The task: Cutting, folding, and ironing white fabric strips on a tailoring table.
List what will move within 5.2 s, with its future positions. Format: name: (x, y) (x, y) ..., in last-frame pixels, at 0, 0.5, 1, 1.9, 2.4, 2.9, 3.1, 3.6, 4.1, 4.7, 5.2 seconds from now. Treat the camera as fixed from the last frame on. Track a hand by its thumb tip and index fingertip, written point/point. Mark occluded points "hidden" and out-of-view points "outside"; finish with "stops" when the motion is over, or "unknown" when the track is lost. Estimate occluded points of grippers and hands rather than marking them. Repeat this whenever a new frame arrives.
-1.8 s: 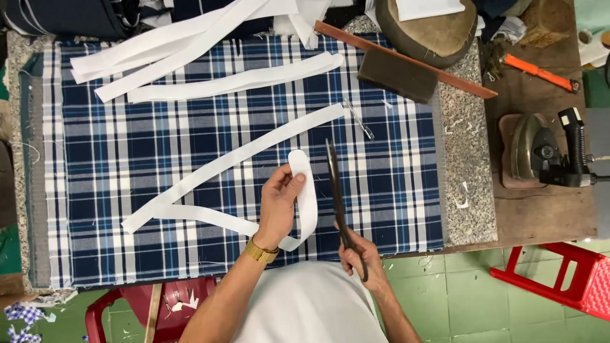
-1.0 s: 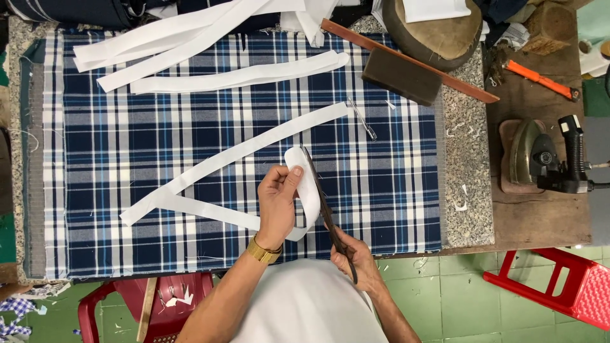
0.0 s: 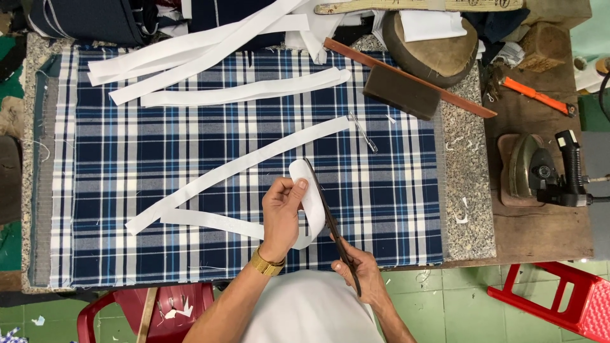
large dark tailor's scissors: (333, 227) (334, 223) (402, 186) stops
white fabric strip with rounded end: (254, 231) (254, 231) (231, 252) (284, 212) (240, 205) (241, 209) (242, 209) (239, 211) (235, 202) (246, 212) (244, 214)
left hand: (303, 183)/(303, 191) (306, 182)/(306, 191) (316, 195)/(308, 175) (281, 221)/(282, 216) (288, 218)/(289, 212) (334, 228)/(340, 208) (333, 230)/(340, 210) (335, 233)/(340, 212) (316, 204)/(326, 201) (334, 234)/(329, 206) (327, 222)/(329, 210)
right hand: (334, 262)/(331, 235) (333, 259)/(334, 233) (382, 219)/(400, 212) (396, 189)/(391, 188) (348, 202)/(351, 203) (380, 218)/(380, 213) (370, 219)/(366, 210) (350, 216)/(353, 210) (345, 222)/(343, 217) (343, 228)/(346, 224) (341, 225)/(343, 219)

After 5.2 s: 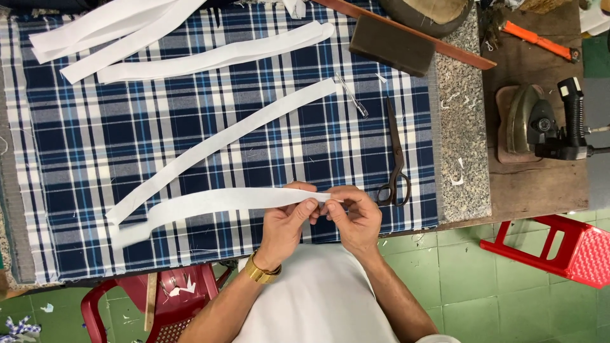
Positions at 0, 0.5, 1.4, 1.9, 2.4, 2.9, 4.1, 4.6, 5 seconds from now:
large dark tailor's scissors: (396, 152) (396, 152) (396, 152) (396, 150) (393, 166) (364, 133) (310, 196) stops
white fabric strip with rounded end: (223, 198) (223, 198) (211, 149) (187, 163) (186, 164) (198, 171) (161, 175) (164, 180) (164, 180)
left hand: (314, 200)/(316, 186) (312, 197)/(312, 187) (310, 188)/(312, 190) (290, 173)/(292, 172) (298, 178)/(301, 175) (309, 187)/(311, 181) (285, 169)/(290, 163) stops
right hand: (329, 201)/(331, 195) (329, 199)/(324, 193) (330, 192)/(318, 188) (385, 194)/(390, 178) (380, 195)/(383, 184) (329, 187)/(344, 166) (318, 250)/(305, 204) stops

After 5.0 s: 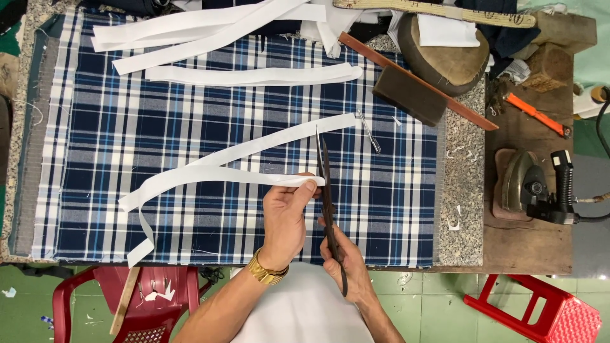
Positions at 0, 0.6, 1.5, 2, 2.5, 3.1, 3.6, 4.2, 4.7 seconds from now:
white fabric strip with rounded end: (205, 172) (203, 174) (203, 174) (202, 174) (203, 174) (202, 173) (203, 169) (206, 162) (205, 158)

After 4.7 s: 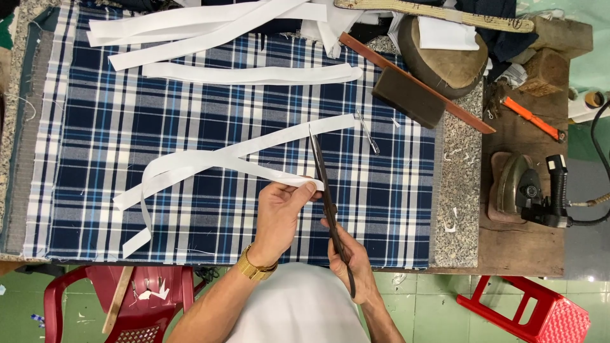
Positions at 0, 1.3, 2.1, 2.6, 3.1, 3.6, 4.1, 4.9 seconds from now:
large dark tailor's scissors: (330, 209) (330, 212) (328, 215) (328, 216) (329, 218) (330, 221) (333, 223) (401, 190)
white fabric strip with rounded end: (204, 158) (205, 135) (205, 124) (207, 120) (206, 104) (205, 105) (208, 96) (216, 124)
left hand: (313, 184)/(318, 182) (313, 188)/(318, 186) (311, 189)/(316, 188) (311, 191)/(315, 188) (312, 192)/(315, 190) (312, 193)/(314, 195) (313, 195)/(315, 195) (287, 183)/(290, 166)
right hand: (332, 258)/(327, 219) (335, 262)/(327, 220) (336, 264)/(324, 224) (335, 265)/(325, 225) (337, 266)/(326, 228) (339, 267)/(328, 230) (342, 267)/(330, 231) (380, 211)/(400, 206)

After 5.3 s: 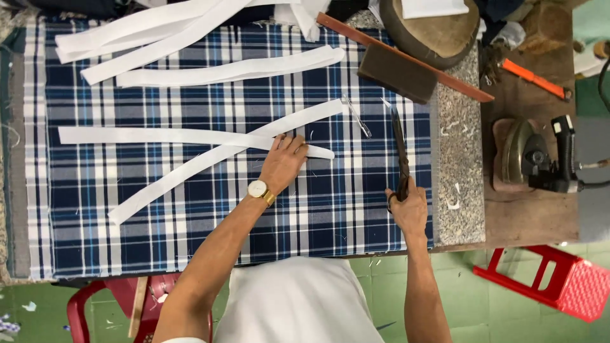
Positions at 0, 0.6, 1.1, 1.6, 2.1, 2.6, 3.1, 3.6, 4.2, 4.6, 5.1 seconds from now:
large dark tailor's scissors: (402, 162) (400, 160) (400, 160) (400, 160) (399, 161) (340, 208) (333, 206) stops
white fabric strip with rounded end: (196, 136) (164, 173) (159, 185) (153, 177) (177, 130) (187, 125) stops
left hand: (305, 156)/(307, 148) (255, 177)/(272, 168) (283, 192)/(276, 168) (281, 194)/(277, 170) (277, 200)/(276, 178) stops
right hand: (386, 193)/(409, 180) (347, 181)/(353, 165) (300, 156)/(299, 138) (367, 197)/(370, 186) (392, 199)/(404, 178) (361, 229)/(346, 227) (352, 232)/(348, 217) (347, 230)/(343, 213) (347, 233)/(344, 218) stops

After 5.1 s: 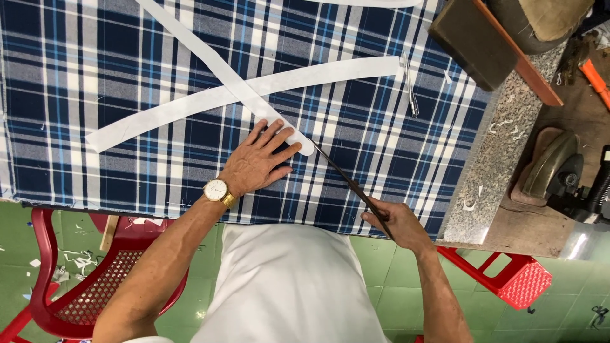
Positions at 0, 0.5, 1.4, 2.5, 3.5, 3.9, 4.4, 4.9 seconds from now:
large dark tailor's scissors: (355, 187) (429, 181) (441, 165) (444, 171) stops
white fabric strip with rounded end: (210, 58) (169, 76) (169, 134) outside outside stops
white fabric strip with square ends: (248, 88) (248, 88) (248, 88) (292, 78) (289, 110) (261, 128) (276, 126) (256, 178)
left hand: (295, 170)/(303, 145) (305, 187)/(301, 153) (280, 155)/(278, 133) outside (313, 195)/(339, 176) (317, 179)/(326, 170) (324, 204)/(335, 173) (342, 209)/(331, 177)
right hand: (363, 219)/(362, 203) (408, 204)/(423, 197) (414, 198)/(438, 186) (375, 144)/(373, 143) (385, 198)/(367, 178) (403, 213)/(383, 189) (400, 231)/(395, 222) (373, 232)/(397, 217)

